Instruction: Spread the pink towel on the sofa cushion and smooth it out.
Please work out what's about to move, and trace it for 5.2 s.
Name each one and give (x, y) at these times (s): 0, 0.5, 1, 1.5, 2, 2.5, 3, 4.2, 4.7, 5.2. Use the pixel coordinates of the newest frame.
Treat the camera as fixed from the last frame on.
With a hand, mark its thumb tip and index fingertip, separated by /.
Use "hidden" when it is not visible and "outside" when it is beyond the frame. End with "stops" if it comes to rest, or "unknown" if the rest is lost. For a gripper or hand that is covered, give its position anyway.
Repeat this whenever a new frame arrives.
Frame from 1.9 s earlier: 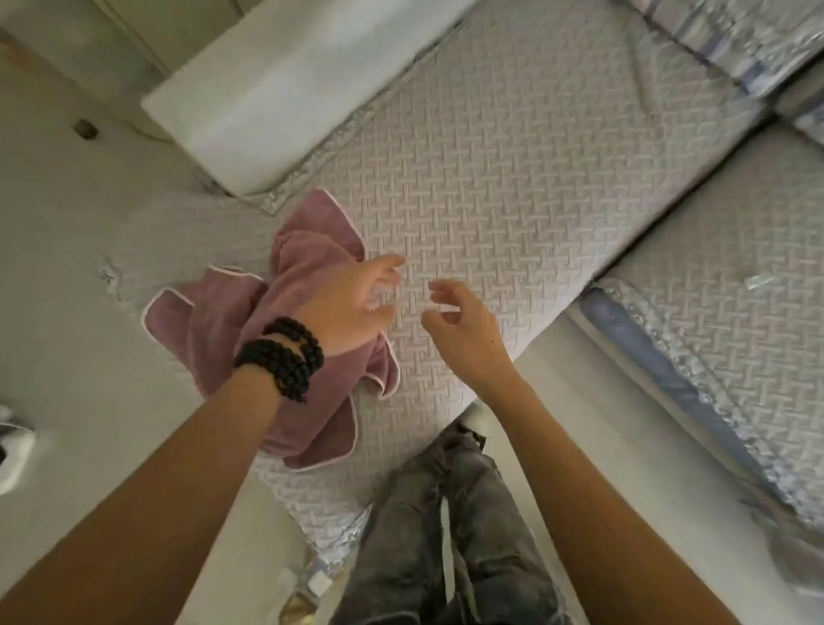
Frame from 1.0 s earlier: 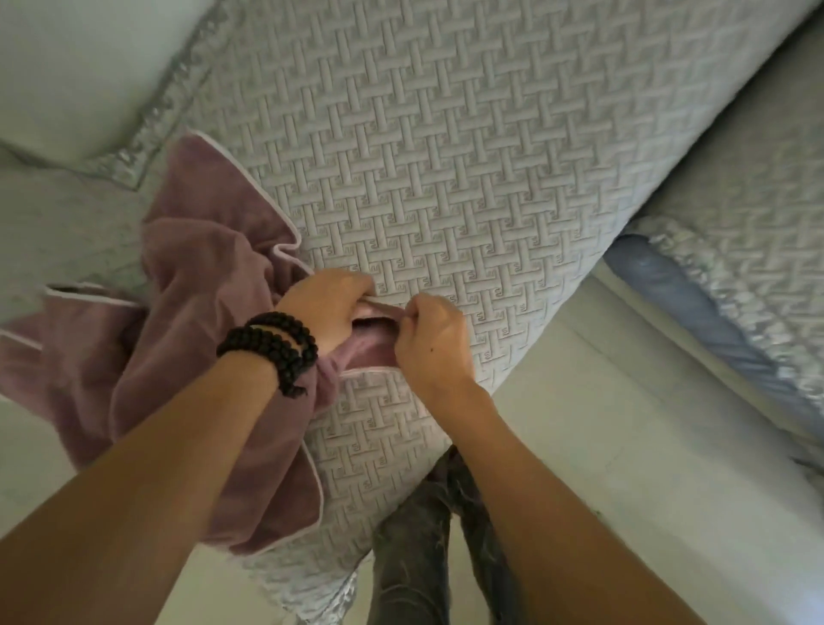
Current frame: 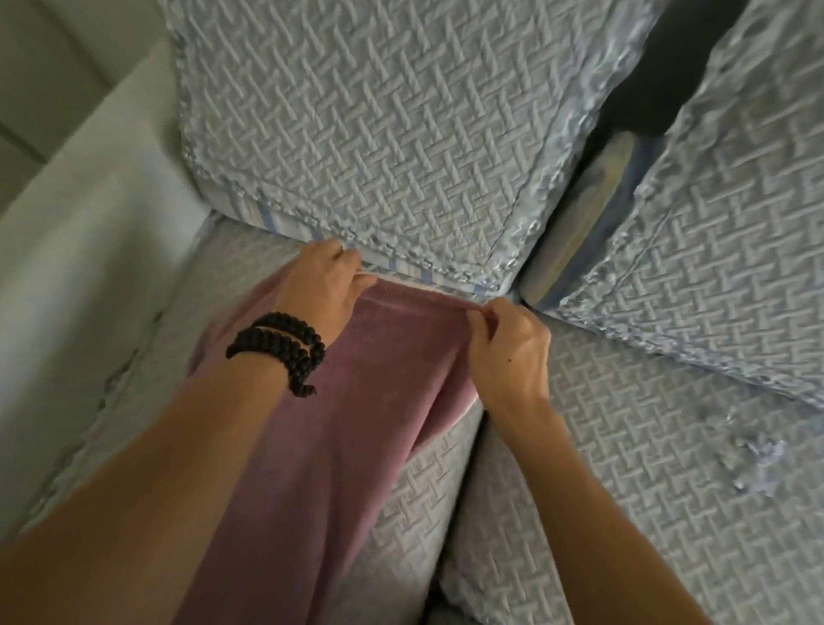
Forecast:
pink towel: (335, 445) (396, 375) (373, 371) (317, 387) (299, 371) (273, 344) (240, 402) (186, 494) (177, 534) outside
left hand: (367, 273)/(348, 279) (418, 294)/(402, 292) (400, 285)/(397, 277) (237, 314)/(230, 300) (223, 287)/(217, 287) (240, 281)/(220, 258) (164, 370)/(147, 354) (92, 473)/(70, 464) (51, 541)/(28, 531) outside
right hand: (481, 310)/(483, 329) (471, 305)/(483, 304) (451, 315)/(476, 296) (289, 304)/(286, 289) (268, 282)/(264, 287) (257, 287)/(250, 258) (261, 286)/(259, 259) (109, 453)/(103, 420) (101, 461)/(105, 423) (67, 621)/(52, 590)

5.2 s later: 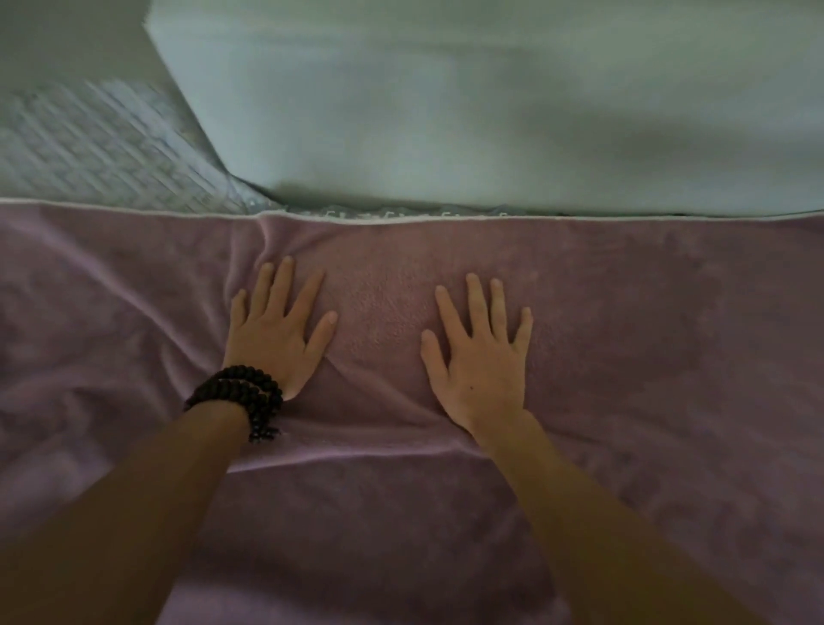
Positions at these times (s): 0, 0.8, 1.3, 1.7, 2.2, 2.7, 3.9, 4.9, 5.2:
pink towel: (425, 445) (340, 402) (297, 377) (245, 392) (212, 333) (171, 373) (92, 541) outside outside
left hand: (331, 312)/(315, 268) (269, 253)/(279, 256) (169, 184)/(172, 184) (168, 280)/(170, 237) (12, 231)/(12, 204) (15, 294)/(22, 252) outside outside outside
right hand: (429, 333)/(444, 290) (406, 313)/(439, 272) (319, 208)/(316, 206) (209, 268)/(235, 228) (80, 264)/(108, 209) (16, 307)/(39, 260) outside outside outside

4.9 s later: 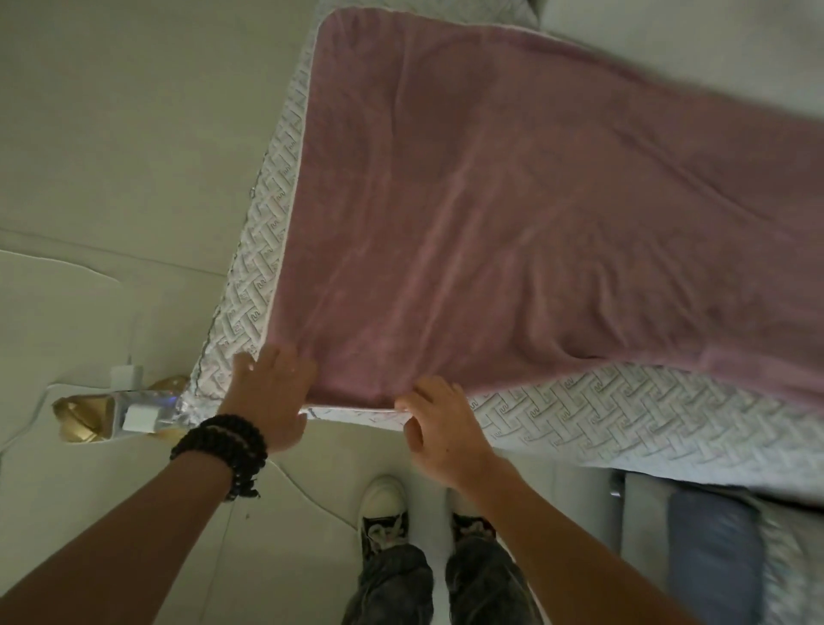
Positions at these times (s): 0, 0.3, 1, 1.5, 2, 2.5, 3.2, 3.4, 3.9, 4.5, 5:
pink towel: (554, 213) (581, 232) (593, 221) (598, 242) (648, 251) (680, 227) (699, 249) (704, 259) (651, 266) (637, 267) (777, 287)
left hand: (299, 415)/(304, 377) (459, 430)/(460, 420) (467, 389)/(466, 383) (429, 421)/(446, 414) (585, 429)/(582, 425) (638, 391)/(635, 363) (621, 406)/(633, 405) (639, 441)/(628, 420) (513, 434)/(528, 406) (529, 443)/(525, 432) (798, 488)/(786, 472)
right hand: (414, 425)/(401, 413) (530, 421)/(517, 400) (534, 374)/(528, 360) (538, 438)/(523, 425) (676, 448)/(664, 423) (707, 392)/(700, 351) (694, 440)/(694, 411) (695, 450)/(688, 439) (613, 470)/(603, 434) (620, 444)/(601, 429) outside/(819, 463)

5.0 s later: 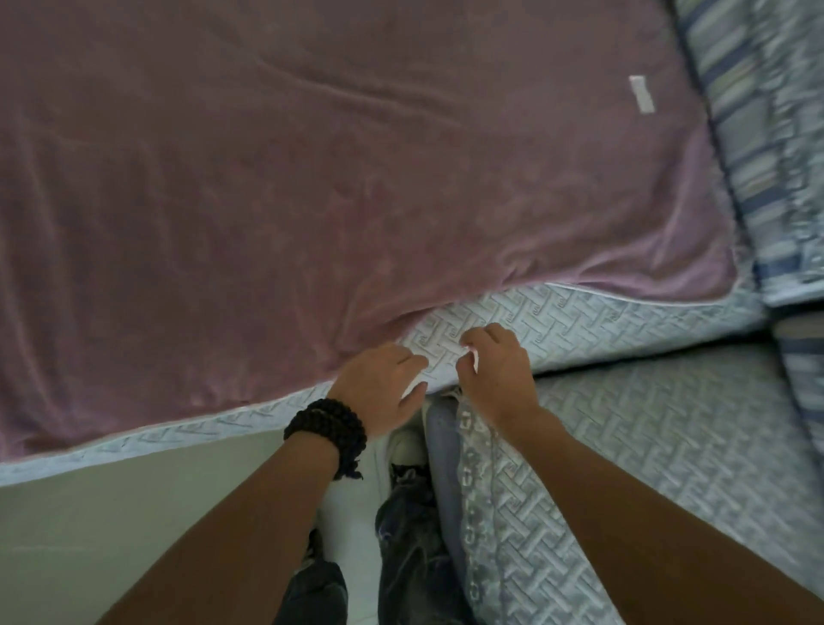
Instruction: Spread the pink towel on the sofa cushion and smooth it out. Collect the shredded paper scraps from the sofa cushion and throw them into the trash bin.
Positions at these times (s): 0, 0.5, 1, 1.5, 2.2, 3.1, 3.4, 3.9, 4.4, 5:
pink towel: (328, 174) (388, 130) (377, 149) (366, 166) (424, 178) (409, 187) (461, 171) stops
left hand: (418, 384)/(417, 368) (425, 289)/(425, 266) (417, 304)/(421, 294) (436, 370)/(440, 362) (604, 286)/(605, 273) (606, 321)/(621, 284) (629, 314)/(641, 275) outside outside outside
right hand: (470, 356)/(465, 344) (482, 270)/(469, 248) (504, 299)/(490, 282) (517, 354)/(502, 336) (653, 310)/(655, 280) (672, 336)/(714, 274) (673, 329)/(713, 267) outside outside outside

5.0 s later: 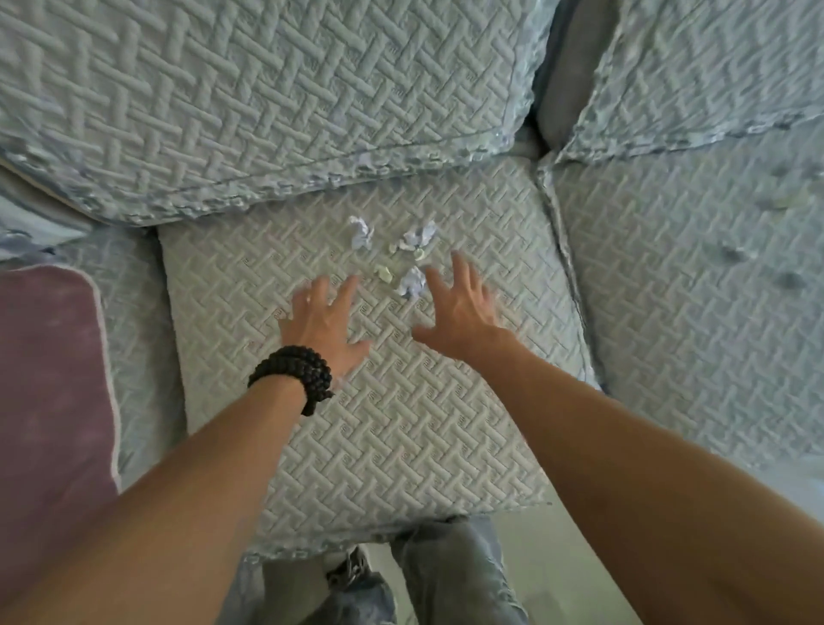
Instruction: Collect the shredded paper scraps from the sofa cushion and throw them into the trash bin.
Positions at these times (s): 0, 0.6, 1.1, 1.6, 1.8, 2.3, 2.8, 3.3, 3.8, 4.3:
bunch of white paper scraps: (399, 253) (391, 254) (331, 314) (357, 383) (364, 401) (465, 361) hidden hidden hidden hidden
single white paper scrap: (278, 420) (278, 420) (288, 415) (297, 410) (307, 410) hidden hidden hidden hidden hidden
bunch of white and yellow paper scraps: (779, 219) (779, 219) (779, 219) (779, 219) (779, 219) (779, 219) (779, 219) outside outside outside
left hand: (367, 340)/(351, 276) (396, 272)/(377, 250) (334, 312)/(324, 331) (286, 440)/(291, 408) (305, 422)/(299, 414) (469, 361)/(460, 386) (716, 276)/(764, 241) (810, 187)/(805, 175) (807, 189)/(786, 199) (812, 155)/(795, 167)
right hand: (411, 331)/(427, 261) (397, 267)/(404, 252) (402, 298)/(414, 318) (363, 384)/(366, 391) (377, 402)/(367, 395) (554, 362)/(582, 400) outside/(813, 271) outside outside outside

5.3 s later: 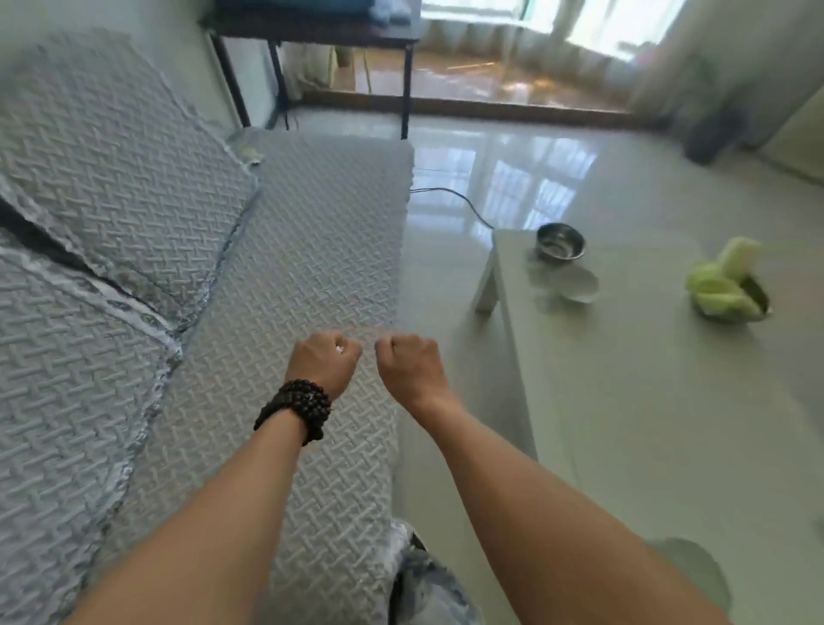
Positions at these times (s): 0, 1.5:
bunch of white paper scraps: (340, 347) (732, 590)
left hand: (354, 342)/(343, 367) (699, 534)/(703, 562)
right hand: (388, 347)/(386, 366) (764, 595)/(745, 582)

